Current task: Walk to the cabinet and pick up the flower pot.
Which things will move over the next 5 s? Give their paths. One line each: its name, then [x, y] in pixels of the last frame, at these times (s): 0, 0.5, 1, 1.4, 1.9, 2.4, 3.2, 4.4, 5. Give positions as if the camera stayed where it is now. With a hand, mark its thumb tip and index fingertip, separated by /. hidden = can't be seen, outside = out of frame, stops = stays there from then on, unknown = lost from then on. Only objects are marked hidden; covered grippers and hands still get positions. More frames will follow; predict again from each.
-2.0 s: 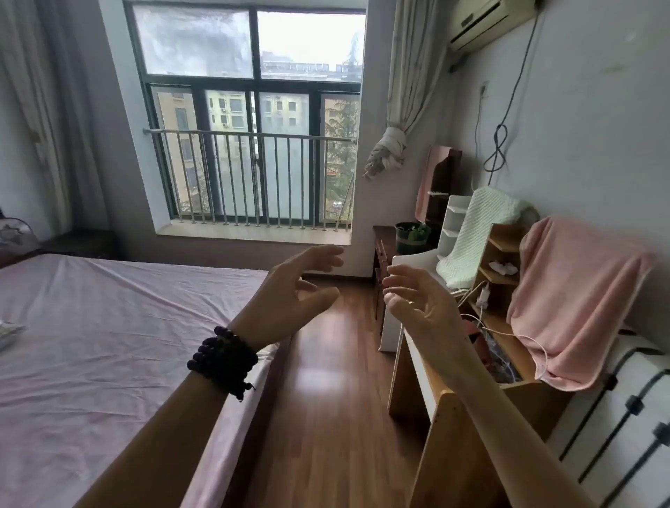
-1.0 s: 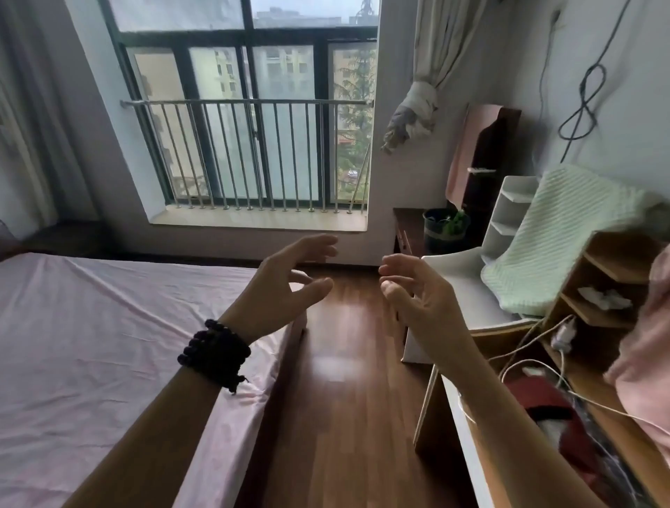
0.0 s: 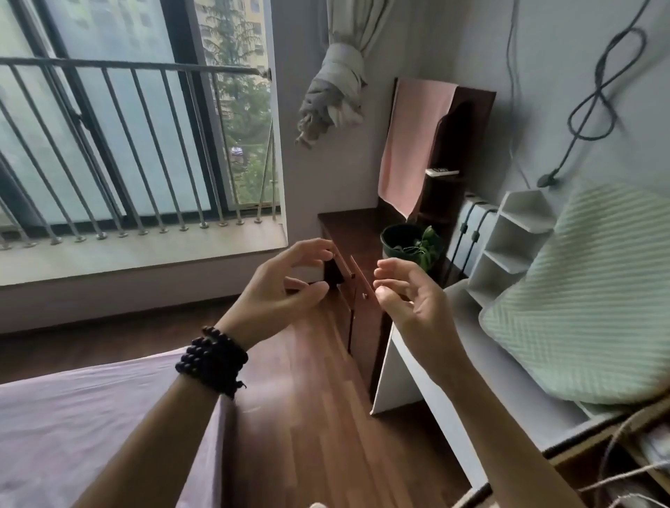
green flower pot with plant: [409, 249] [409, 249] [409, 249] [409, 249] [409, 249] [409, 249] [411, 248] [423, 254] [414, 241]
left hand: [322, 280]/[331, 240] [320, 191]/[325, 171] [365, 181]/[377, 168] [360, 177]/[373, 170] [382, 185]/[393, 178] [379, 206]/[380, 206] [387, 232]/[390, 247] [411, 228]/[414, 245] [397, 217]/[405, 233]
right hand: [379, 286]/[374, 262] [349, 197]/[349, 186] [388, 192]/[392, 183] [370, 188]/[375, 180] [389, 192]/[396, 188] [390, 240]/[394, 236] [407, 251]/[408, 251] [437, 248]/[433, 262] [425, 246]/[421, 242]

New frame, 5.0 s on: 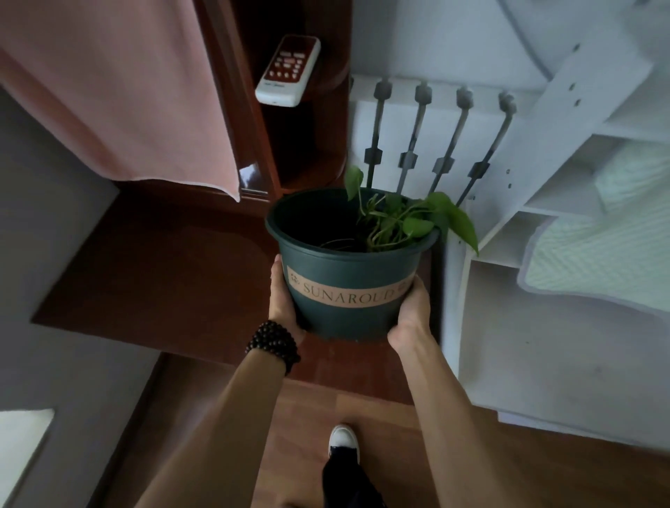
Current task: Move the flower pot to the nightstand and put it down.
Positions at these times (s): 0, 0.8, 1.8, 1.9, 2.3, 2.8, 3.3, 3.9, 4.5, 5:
green flower pot with plant: [350, 264] outside hidden hidden hidden hidden hidden hidden hidden hidden
left hand: [279, 256]/[314, 262] outside unknown
right hand: [409, 272]/[385, 268] outside unknown

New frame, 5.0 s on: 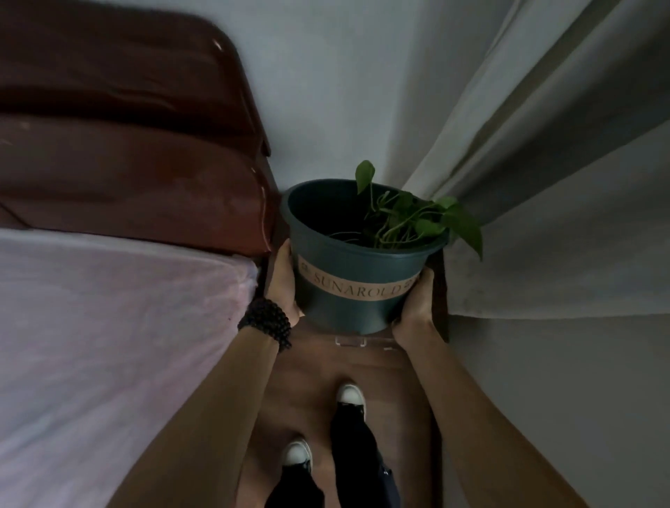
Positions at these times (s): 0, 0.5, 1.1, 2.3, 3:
green flower pot with plant: [360, 257] [357, 266] [356, 258] [346, 260] [345, 264]
left hand: [290, 238]/[324, 249] [308, 254]/[330, 267] [309, 252]/[327, 257] [297, 266]/[320, 270] [307, 250]/[314, 248]
right hand: [420, 267]/[391, 260] [398, 275]/[377, 274] [394, 270]/[375, 264] [391, 268]/[378, 266] [389, 252]/[387, 257]

